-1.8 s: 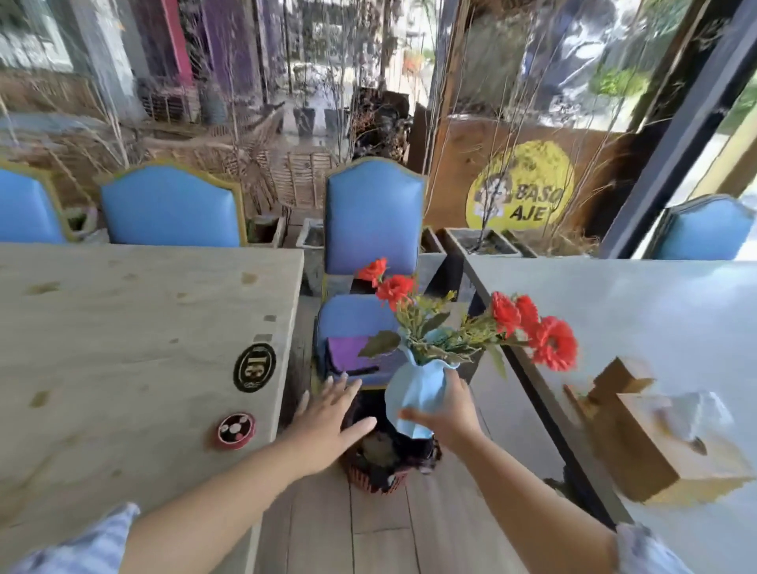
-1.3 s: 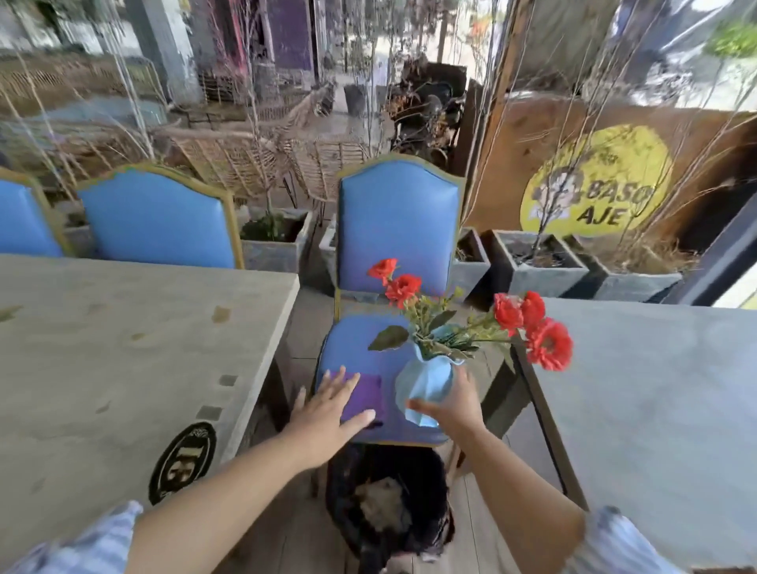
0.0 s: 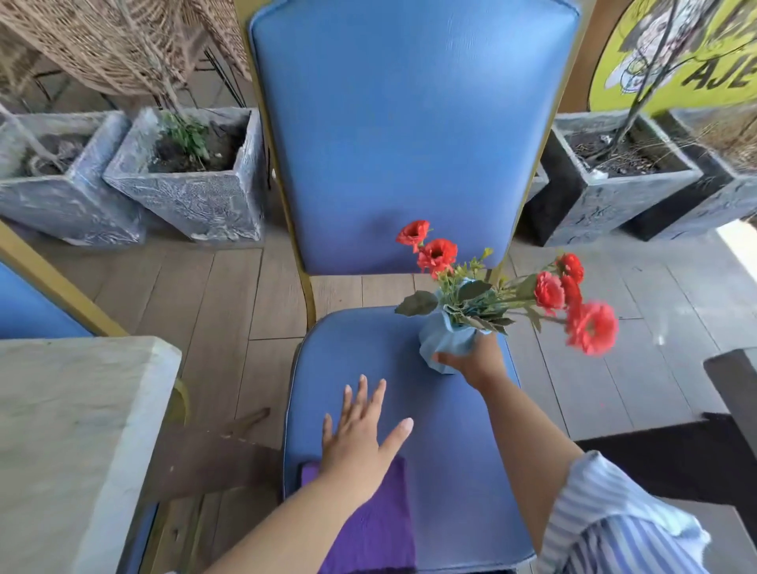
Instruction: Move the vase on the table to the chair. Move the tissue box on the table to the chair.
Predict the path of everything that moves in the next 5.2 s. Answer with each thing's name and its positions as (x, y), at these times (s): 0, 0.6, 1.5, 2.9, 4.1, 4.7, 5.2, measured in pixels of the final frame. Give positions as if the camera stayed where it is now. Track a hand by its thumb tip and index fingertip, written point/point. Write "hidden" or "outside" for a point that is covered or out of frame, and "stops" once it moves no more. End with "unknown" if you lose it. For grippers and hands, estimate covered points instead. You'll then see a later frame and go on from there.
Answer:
left hand: (404, 417)/(380, 374) (415, 569)/(369, 476) unknown
right hand: (440, 360)/(462, 341) (445, 465)/(456, 415) unknown

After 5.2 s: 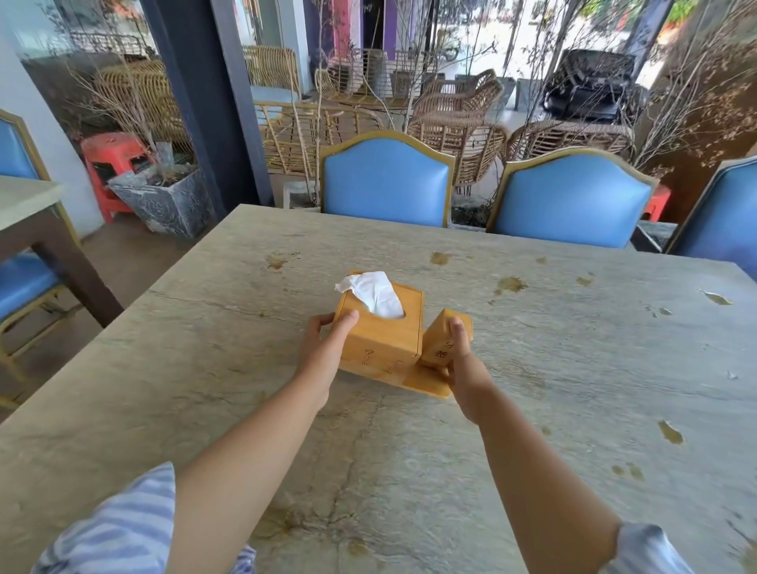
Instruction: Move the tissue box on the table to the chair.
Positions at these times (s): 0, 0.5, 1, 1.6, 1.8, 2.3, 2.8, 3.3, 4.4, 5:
wooden tissue box with side holder: (393, 338) (417, 360) outside hidden hidden outside outside outside outside outside
left hand: (357, 310)/(344, 318) (378, 314)/(357, 322) outside/(732, 567) unknown
right hand: (452, 312)/(435, 339) (513, 323)/(484, 352) outside unknown

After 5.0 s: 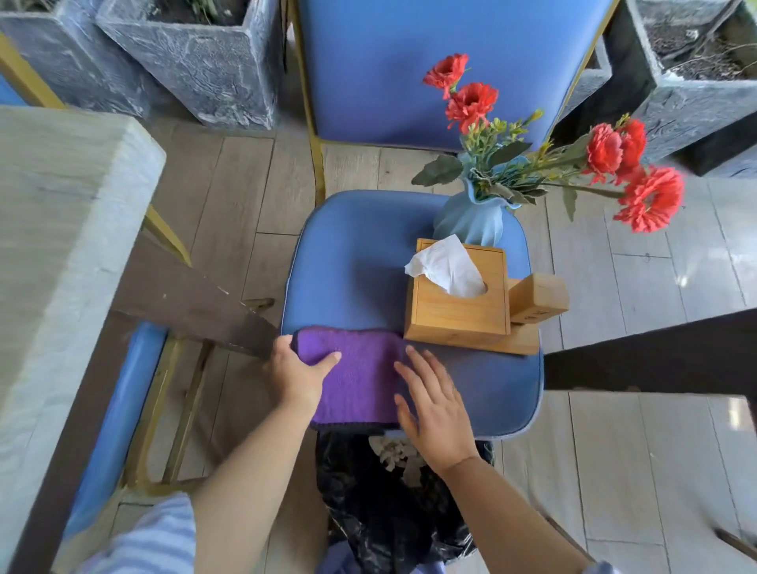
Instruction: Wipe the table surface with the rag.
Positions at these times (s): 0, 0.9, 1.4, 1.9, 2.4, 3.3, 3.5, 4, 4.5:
purple rag with black trim: (351, 378) (303, 477) hidden hidden hidden hidden hidden hidden hidden
left hand: (339, 351)/(298, 341) (321, 445)/(307, 404) unknown
right hand: (400, 393)/(400, 360) (330, 496)/(339, 405) unknown

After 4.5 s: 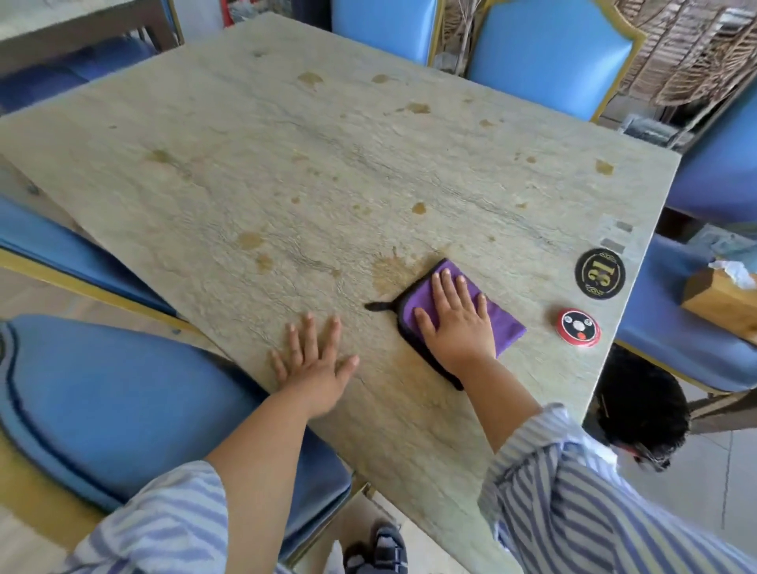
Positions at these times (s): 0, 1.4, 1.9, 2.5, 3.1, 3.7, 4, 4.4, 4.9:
purple rag with black trim: (455, 322) (475, 250) (435, 221) (411, 238) (450, 414) (281, 282) (251, 265) (240, 251) (263, 234)
left hand: (356, 354)/(337, 315) (349, 322)/(326, 291) (348, 323)/(326, 290) (344, 317)/(325, 291) (342, 333)/(335, 319) (209, 255)/(219, 226) (184, 263)/(187, 226) (178, 246)/(191, 226) (152, 236)/(187, 222)
right hand: (418, 310)/(438, 274) (443, 233)/(464, 212) (405, 209)/(423, 189) (377, 235)/(384, 209) (402, 418)/(402, 379) (236, 280)/(246, 247) (213, 268)/(228, 237) (207, 244)/(226, 216) (229, 229)/(250, 204)

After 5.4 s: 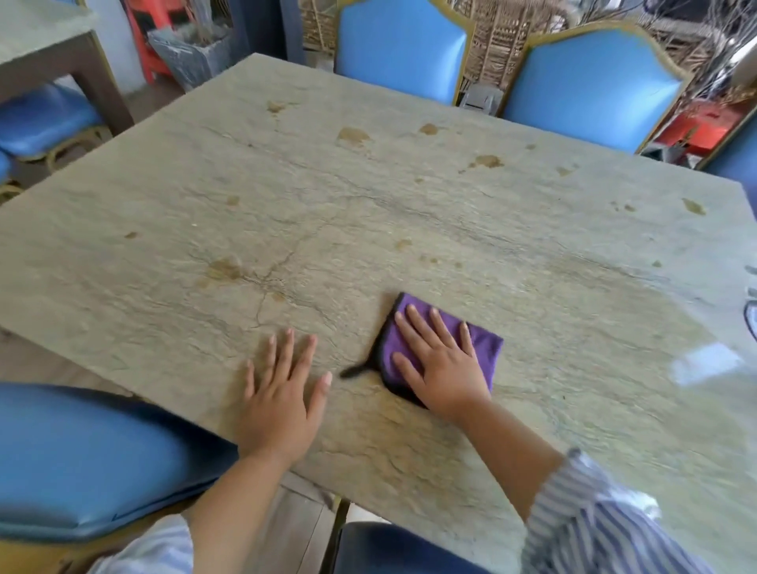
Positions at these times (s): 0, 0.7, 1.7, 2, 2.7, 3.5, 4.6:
purple rag with black trim: (436, 353) (463, 285) (420, 382) (449, 456) (279, 336) (204, 300) (222, 260)
left hand: (322, 375)/(307, 329) (318, 371)/(307, 327) (305, 379)/(274, 337) (324, 445)/(288, 388) (194, 311)/(190, 255) (118, 366)/(113, 267) outside/(26, 230)
right hand: (398, 352)/(401, 309) (428, 271)/(445, 246) (377, 399)/(366, 347) (404, 481)/(383, 426) (239, 349)/(233, 306) (153, 312)/(174, 273) (182, 249)/(210, 221)

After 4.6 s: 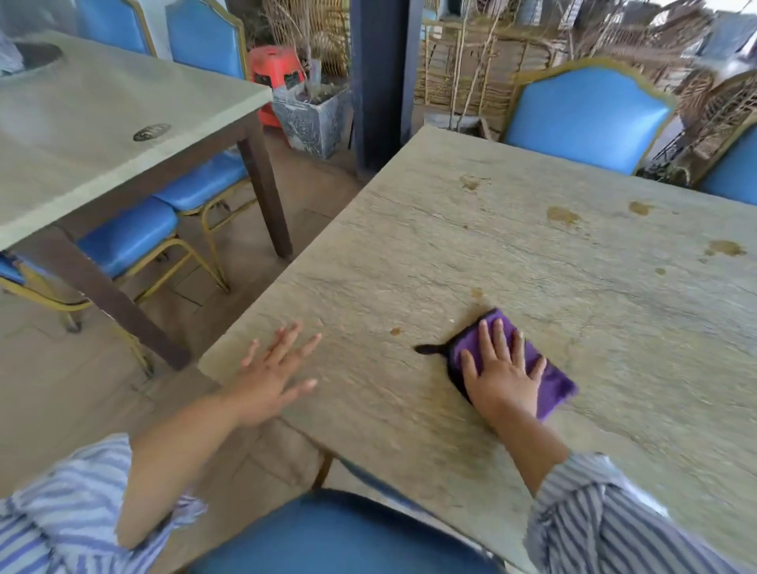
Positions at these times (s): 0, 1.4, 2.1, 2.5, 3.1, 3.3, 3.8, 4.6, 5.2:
purple rag with black trim: (506, 369) (372, 279) (259, 336) (324, 332) (425, 291) (481, 313) (487, 296) (431, 211) (442, 188)
left hand: (324, 381)/(323, 332) (273, 302)/(295, 273) (216, 267)/(263, 258) (308, 239)/(349, 226) (397, 225)/(428, 219) (398, 226)/(428, 216) (399, 212)/(429, 214) (410, 157)/(435, 158) (410, 137)/(434, 143)
right hand: (460, 353)/(479, 322) (347, 265)/(370, 243) (258, 306)/(295, 300) (327, 302)/(364, 302) (414, 269)/(450, 263) (472, 283)/(512, 288) (481, 269)/(516, 270) (420, 204)/(445, 196) (435, 175)/(461, 171)

